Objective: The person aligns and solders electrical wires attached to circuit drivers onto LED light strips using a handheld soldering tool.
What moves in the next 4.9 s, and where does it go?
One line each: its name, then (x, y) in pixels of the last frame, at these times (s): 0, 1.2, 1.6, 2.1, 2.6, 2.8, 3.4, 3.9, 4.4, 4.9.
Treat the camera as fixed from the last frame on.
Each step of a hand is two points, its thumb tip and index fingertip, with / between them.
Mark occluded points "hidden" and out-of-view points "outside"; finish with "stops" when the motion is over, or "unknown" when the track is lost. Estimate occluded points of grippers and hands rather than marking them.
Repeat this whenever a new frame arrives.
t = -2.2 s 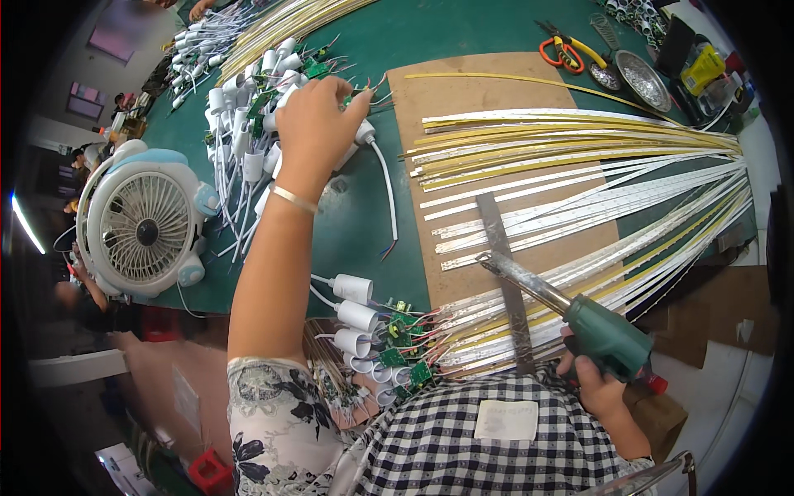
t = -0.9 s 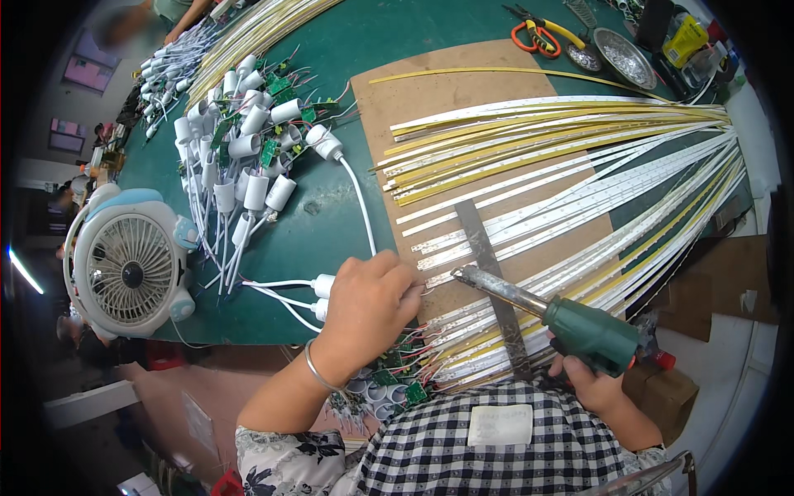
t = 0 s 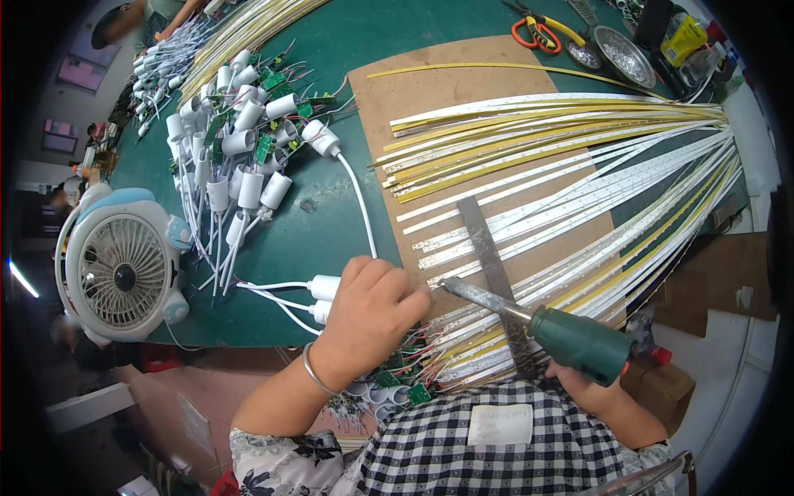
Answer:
right hand: (551, 361)/(551, 340) (558, 365)/(559, 340) (552, 369)/(554, 338) (553, 368)/(554, 338) (551, 372)/(551, 341) (551, 370)/(550, 342) (544, 378)/(543, 350) (541, 378)/(541, 350) (549, 375)/(549, 348) (549, 375)/(551, 346)

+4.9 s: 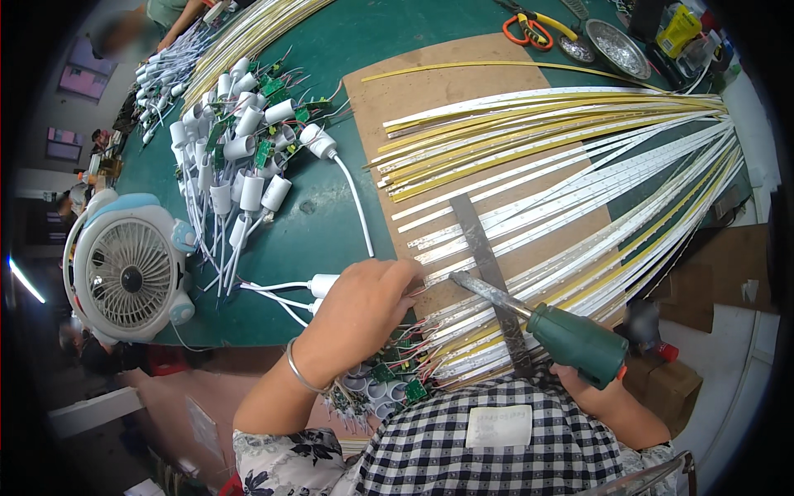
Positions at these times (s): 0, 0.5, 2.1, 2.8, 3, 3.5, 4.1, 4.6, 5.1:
green soldering gun: (571, 341) (571, 340) (558, 342) (583, 344) (586, 344) (589, 338) (600, 324) (596, 324) (587, 328)
white socket with cable and driver board: (323, 285) (324, 286) (323, 285) (324, 286) (323, 286) (315, 294) (325, 304) stops
white socket with cable and driver board: (275, 193) (275, 193) (275, 193) (275, 193) (275, 193) (275, 193) (238, 233) (277, 255) (326, 280)
white LED strip: (542, 237) (542, 237) (542, 237) (542, 237) (546, 242) (547, 251) (547, 254) (547, 254) hidden
left hand: (405, 297)/(413, 282) (421, 303)/(419, 289) (413, 291)/(412, 286) (414, 289)/(411, 284) (413, 292)/(410, 285) (396, 315)/(399, 299) (310, 146)/(306, 138) (361, 215)/(365, 205) (414, 294)/(413, 282)
right hand: (549, 372)/(550, 342) (552, 370)/(553, 339) (538, 371)/(540, 336) (557, 366)/(554, 344) (559, 369)/(560, 345) (563, 367)/(560, 337) (573, 360)/(571, 319) (571, 355)/(568, 315) (561, 360)/(557, 323)

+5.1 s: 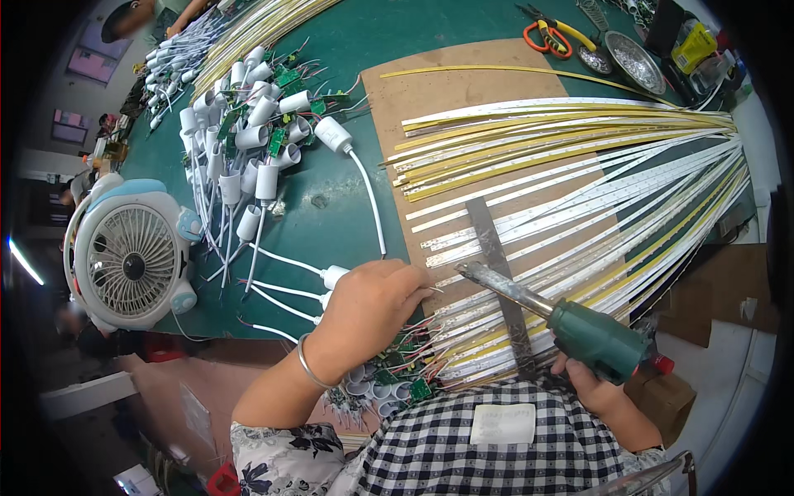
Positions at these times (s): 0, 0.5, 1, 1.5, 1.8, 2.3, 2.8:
green soldering gun: (592, 336) (585, 338) (580, 347) (582, 345) (582, 345) (580, 346) (572, 345)
right hand: (565, 367)/(563, 330) (561, 365)/(562, 330) (553, 377)/(548, 352) (556, 370)/(554, 350) (560, 365)/(560, 346) (556, 371)/(554, 348) (552, 367)/(549, 343)

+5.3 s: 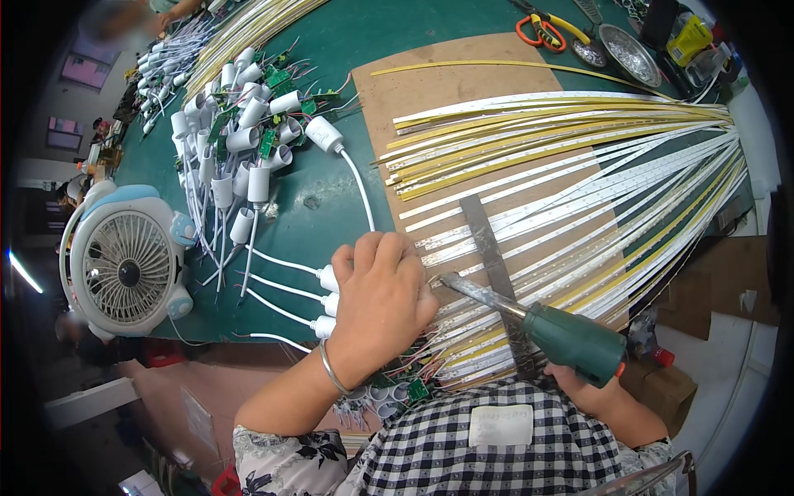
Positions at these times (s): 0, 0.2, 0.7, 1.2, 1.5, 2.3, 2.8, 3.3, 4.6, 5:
green soldering gun: (568, 340) (576, 341) (574, 339) (575, 338) (575, 337) (562, 344) (585, 344) (574, 342) (571, 344) (567, 343)

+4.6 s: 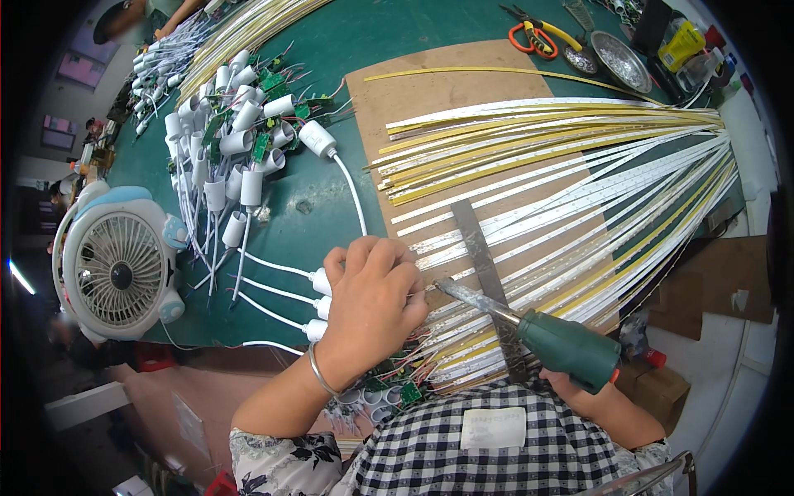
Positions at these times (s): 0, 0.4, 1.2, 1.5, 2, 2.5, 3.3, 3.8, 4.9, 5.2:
green soldering gun: (562, 346) (558, 345) (591, 334) (594, 333) (608, 317) (622, 292) (626, 289) (621, 296) (589, 315) (578, 327)
white socket with cable and driver board: (320, 281) (320, 281) (318, 281) (319, 280) (333, 297) (340, 298) (340, 298) (340, 298) hidden hidden
white socket with cable and driver board: (318, 139) (318, 139) (318, 139) (318, 139) (318, 139) (305, 125) (315, 251) hidden (308, 268) (306, 269)
white LED strip: (542, 246) (542, 246) (542, 246) (544, 248) (558, 248) (554, 255) (554, 255) (554, 255) hidden hidden
left hand: (408, 294)/(409, 292) (410, 297)/(410, 293) (408, 295)/(409, 291) (406, 295)/(406, 293) (420, 307)/(409, 304) (318, 146)/(288, 114) (299, 273)/(308, 233) (311, 226)/(318, 207) (402, 280)/(399, 277) (401, 277)/(398, 276)
right hand: (537, 377)/(536, 353) (537, 376)/(535, 351) (562, 363)/(563, 335) (568, 365)/(568, 324) (582, 351)/(583, 302) (595, 326)/(598, 284) (606, 323)/(599, 283) (599, 331)/(587, 294) (567, 349)/(562, 305) (551, 365)/(551, 321)

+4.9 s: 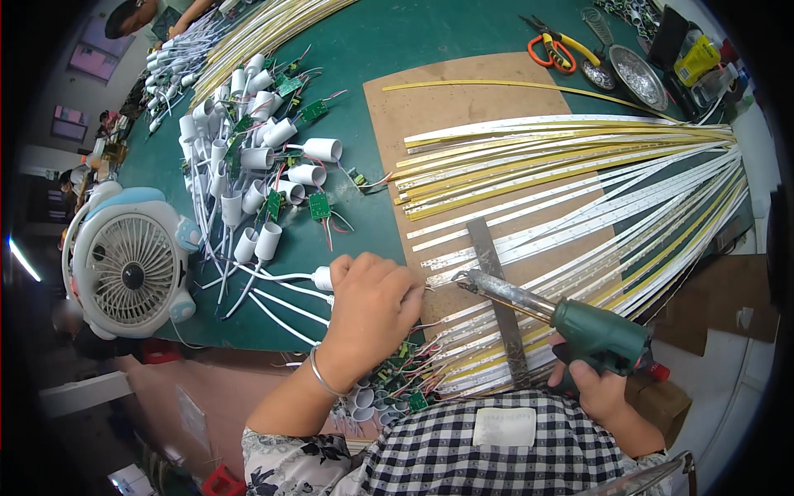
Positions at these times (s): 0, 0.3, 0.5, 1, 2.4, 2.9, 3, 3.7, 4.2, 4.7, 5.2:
green soldering gun: (594, 332) (583, 344) (584, 344) (578, 264) (509, 243) (603, 314) (601, 335) (571, 355) (566, 353) (570, 352) (586, 351)
left hand: (415, 291)/(412, 288) (414, 289)/(411, 287) (414, 288)/(412, 283) (408, 292)/(408, 289) (422, 314)/(420, 309) (413, 289)/(406, 287) (413, 288)/(408, 287) (418, 292)/(414, 289) stops
right hand: (571, 365)/(569, 321) (554, 379)/(557, 337) (554, 379)/(557, 335) (552, 325)/(537, 269) (491, 300)/(476, 251) (565, 357)/(557, 305) (582, 365)/(566, 324) (543, 382)/(540, 355) (540, 380)/(535, 358) (541, 384)/(536, 357) (548, 381)/(549, 357)

